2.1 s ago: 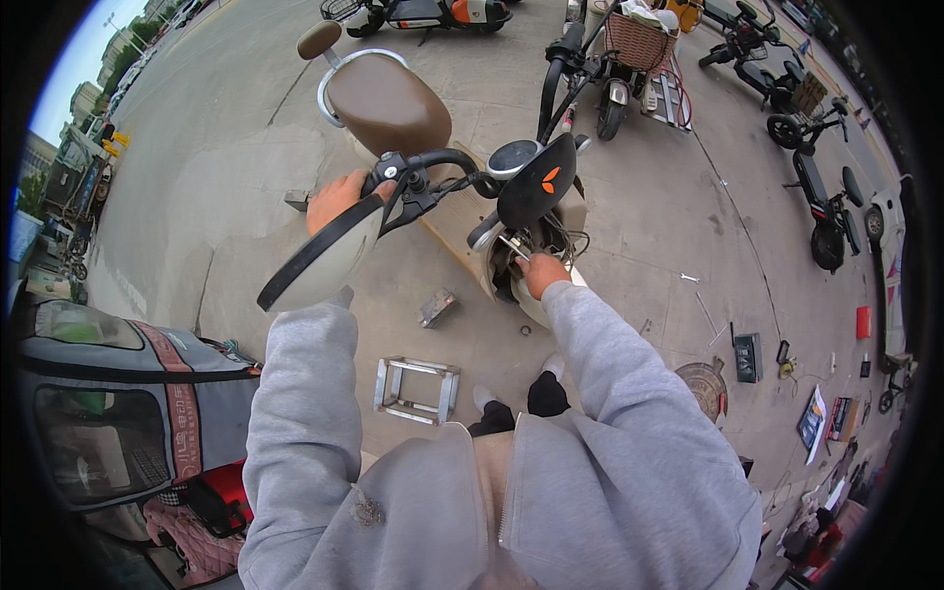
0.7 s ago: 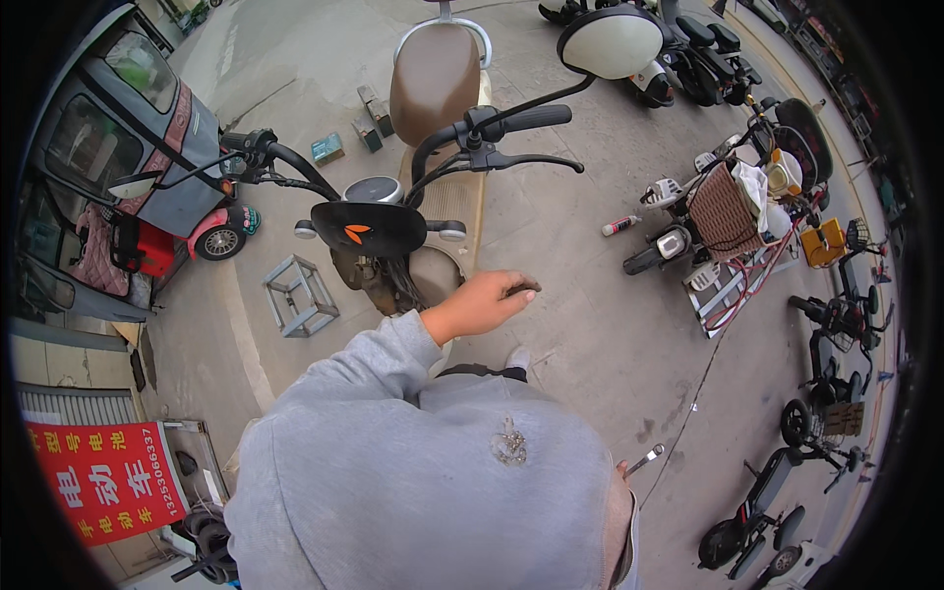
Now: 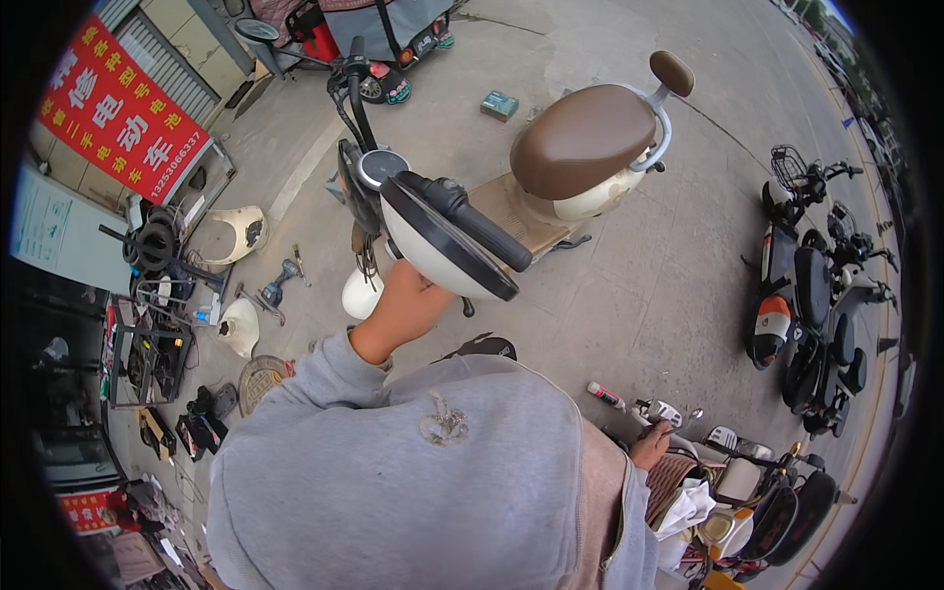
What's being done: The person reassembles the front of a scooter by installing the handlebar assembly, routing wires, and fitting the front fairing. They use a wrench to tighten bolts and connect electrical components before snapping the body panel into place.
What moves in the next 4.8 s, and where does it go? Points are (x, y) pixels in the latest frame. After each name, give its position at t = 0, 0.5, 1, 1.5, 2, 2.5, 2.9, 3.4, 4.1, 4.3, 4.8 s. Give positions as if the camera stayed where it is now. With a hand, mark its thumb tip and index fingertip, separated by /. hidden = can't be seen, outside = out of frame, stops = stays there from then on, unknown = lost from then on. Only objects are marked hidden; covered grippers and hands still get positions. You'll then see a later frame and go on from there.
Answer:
silver wrench: (680, 422) (602, 150) (361, 53) (310, 67) (390, 52) (296, 74) (294, 73) (391, 41) (340, 52) (328, 52) (331, 54)
black scooter handlebar assembly: (381, 171) (381, 171) (381, 173) (374, 193) (374, 181) (387, 189) (391, 193) (387, 174) (391, 182) stops
left hand: (461, 282)/(466, 257) (388, 322)/(385, 308) (515, 245)/(473, 274) (470, 257)/(464, 279) (358, 292)/(344, 302) (518, 242)/(519, 262) (520, 244)/(517, 264) (409, 267)/(402, 287) (476, 261)/(474, 275) (469, 270)/(465, 280) (468, 264)/(466, 275)
right hand: (668, 420)/(651, 421) (598, 159)/(589, 168) (376, 51)/(360, 44) (324, 71)/(332, 75) (402, 58)/(408, 64) (311, 74)/(313, 80) (310, 77)/(317, 82) (394, 49)/(396, 55) (350, 58)/(355, 65) stops

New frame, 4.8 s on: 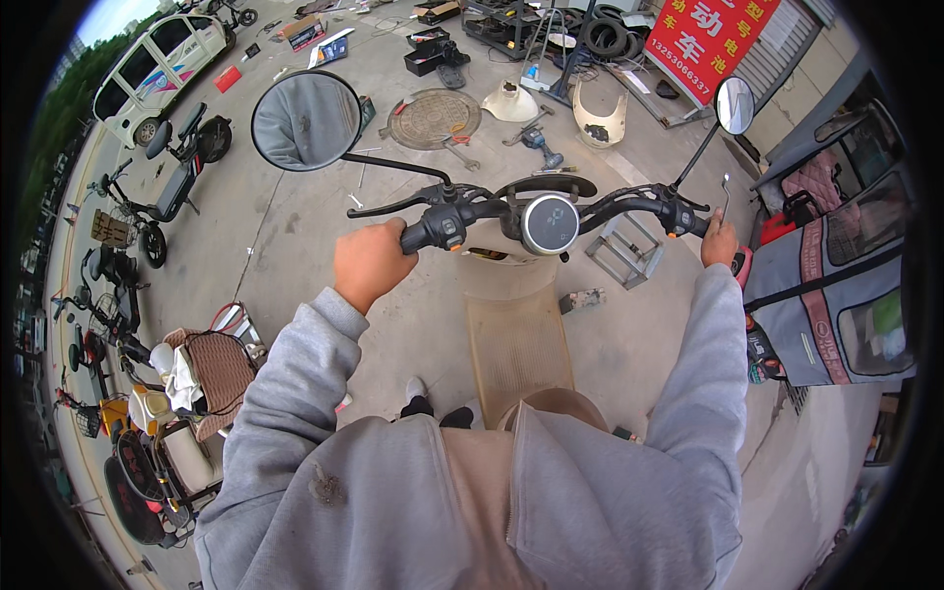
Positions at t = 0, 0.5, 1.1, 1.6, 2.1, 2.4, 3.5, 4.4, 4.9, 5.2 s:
silver wrench: (726, 196) (726, 203) (619, 408) (552, 388) (482, 355) (446, 279) (338, 344) (393, 262) (428, 195) (425, 216)
left hand: (407, 250)/(398, 244) (414, 259)/(400, 253) (247, 271)/(259, 273) (212, 243)/(220, 246) (214, 181)/(221, 185) (240, 134)/(245, 139) (358, 64)/(363, 70) (412, 36)/(415, 41) stops
right hand: (716, 209)/(710, 225) (715, 214)/(715, 225) (568, 406)/(570, 421) (484, 382)/(494, 396) (435, 327)/(443, 339) (400, 236)/(406, 246) (313, 297)/(313, 305) (387, 200)/(392, 204) (421, 133)/(424, 139) (425, 143)/(425, 153)

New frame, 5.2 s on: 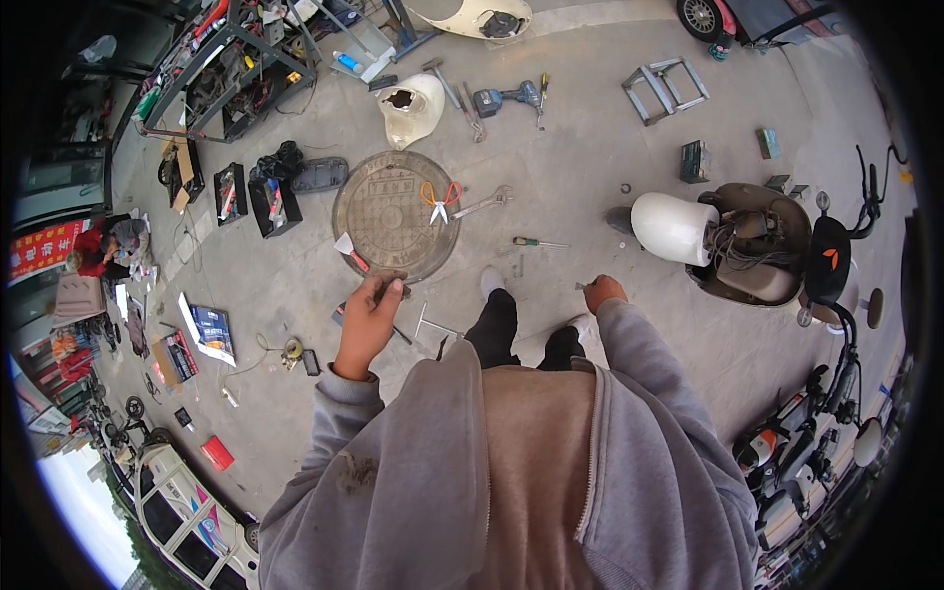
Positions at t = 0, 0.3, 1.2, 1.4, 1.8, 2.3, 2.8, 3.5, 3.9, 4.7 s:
silver wrench: (584, 286) (576, 257) (524, 229) (524, 229) (524, 229) (524, 229) (524, 229) (524, 229) (524, 229) hidden
left hand: (398, 283)/(402, 277) (401, 281)/(404, 274) (433, 256)/(436, 249) (446, 254)/(447, 247) (453, 257)/(454, 250) (440, 316)/(439, 307) (446, 373)/(442, 361) (416, 293)/(419, 283) (401, 258)/(406, 252) (394, 138)/(399, 144)
right hand: (588, 285)/(594, 287) (590, 265)/(595, 265) (595, 320)/(596, 320) (599, 327)/(600, 328) (603, 339)/(603, 340) (620, 320)/(619, 322) (641, 333)/(641, 335) (627, 335)/(626, 336) (612, 342)/(611, 345) (637, 277)/(635, 282)

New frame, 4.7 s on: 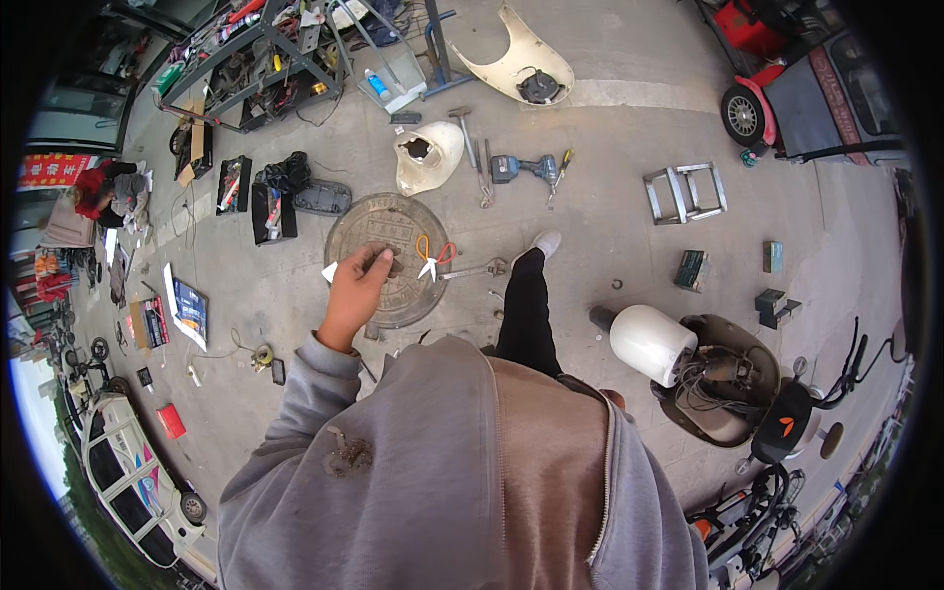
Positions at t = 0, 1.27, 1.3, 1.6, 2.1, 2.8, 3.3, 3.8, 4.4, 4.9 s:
cream front fairing with headlight: (528, 71) (523, 91) (523, 90) (531, 88) (592, 125) (638, 246) (607, 326) (642, 359) (672, 373) (687, 375)
black headlight cable with white connector: hidden (514, 77) (514, 78) (522, 82) (583, 120) (618, 221) (630, 282) (636, 337) (656, 351) (663, 352)
left hand: (389, 254)/(394, 256) (501, 216)/(503, 224) (499, 216)/(501, 224) (510, 212)/(511, 218) (511, 143)/(511, 140) (565, 217)/(576, 207) (620, 300)/(627, 297) (663, 333)/(667, 331) (700, 339)/(699, 332) (707, 346)/(707, 338)
right hand: (598, 389)/(596, 391) (560, 105)/(559, 111) (560, 105)/(559, 111) (569, 118)/(567, 120) (616, 193)/(611, 193) (564, 276)/(559, 267) (575, 402)/(547, 386) (585, 415)/(588, 401) (629, 427)/(623, 419) (649, 426)/(639, 430)

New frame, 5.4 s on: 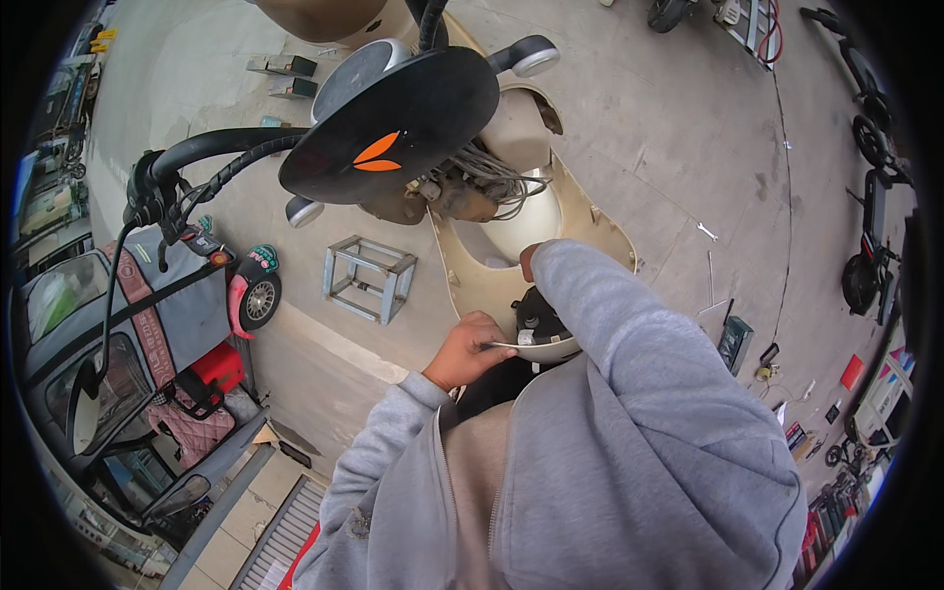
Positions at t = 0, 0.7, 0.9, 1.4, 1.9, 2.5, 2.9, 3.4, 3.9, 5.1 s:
black headlight cable with white connector: (509, 271) (487, 252) (489, 227) (484, 213) (478, 203) (484, 198) (484, 197) (484, 202) (487, 200) (493, 219)
left hand: (512, 352)/(505, 349) (473, 247)/(467, 245) (478, 207)/(476, 210) (466, 203)/(475, 207) (472, 222)/(481, 193) (479, 224)/(481, 190) (480, 224)/(482, 190) (480, 224)/(489, 203) (475, 227)/(485, 210) (476, 216)/(481, 202)
right hand: (529, 277)/(531, 269) (515, 240)/(517, 242) (507, 226)/(510, 226) (495, 219)/(491, 218) (485, 215)/(482, 212) (486, 214)/(481, 218) (484, 212)/(478, 213) (488, 219)/(480, 218) (489, 216)/(480, 218) (509, 219)/(501, 226)

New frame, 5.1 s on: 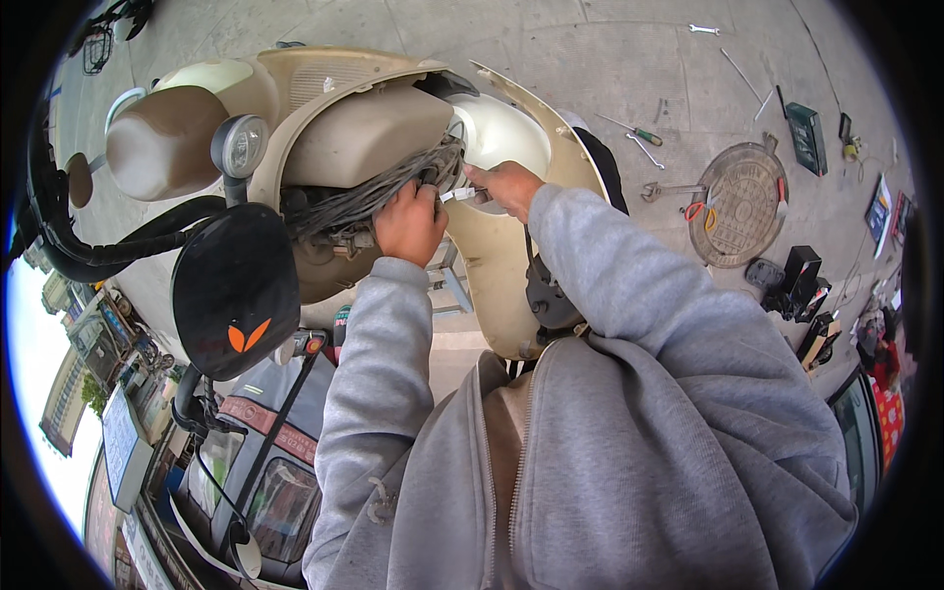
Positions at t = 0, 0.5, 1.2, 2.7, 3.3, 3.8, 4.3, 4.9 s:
black headlight cable with white connector: (462, 193) (459, 184) (446, 198) (452, 191) (447, 201) stops
right hand: (474, 183)/(476, 192) (474, 179)/(465, 193) (431, 192)/(444, 214) (445, 216)/(443, 199) (460, 198)/(456, 193) (457, 205)/(447, 199) (459, 207)/(455, 205) (453, 208)/(451, 207)

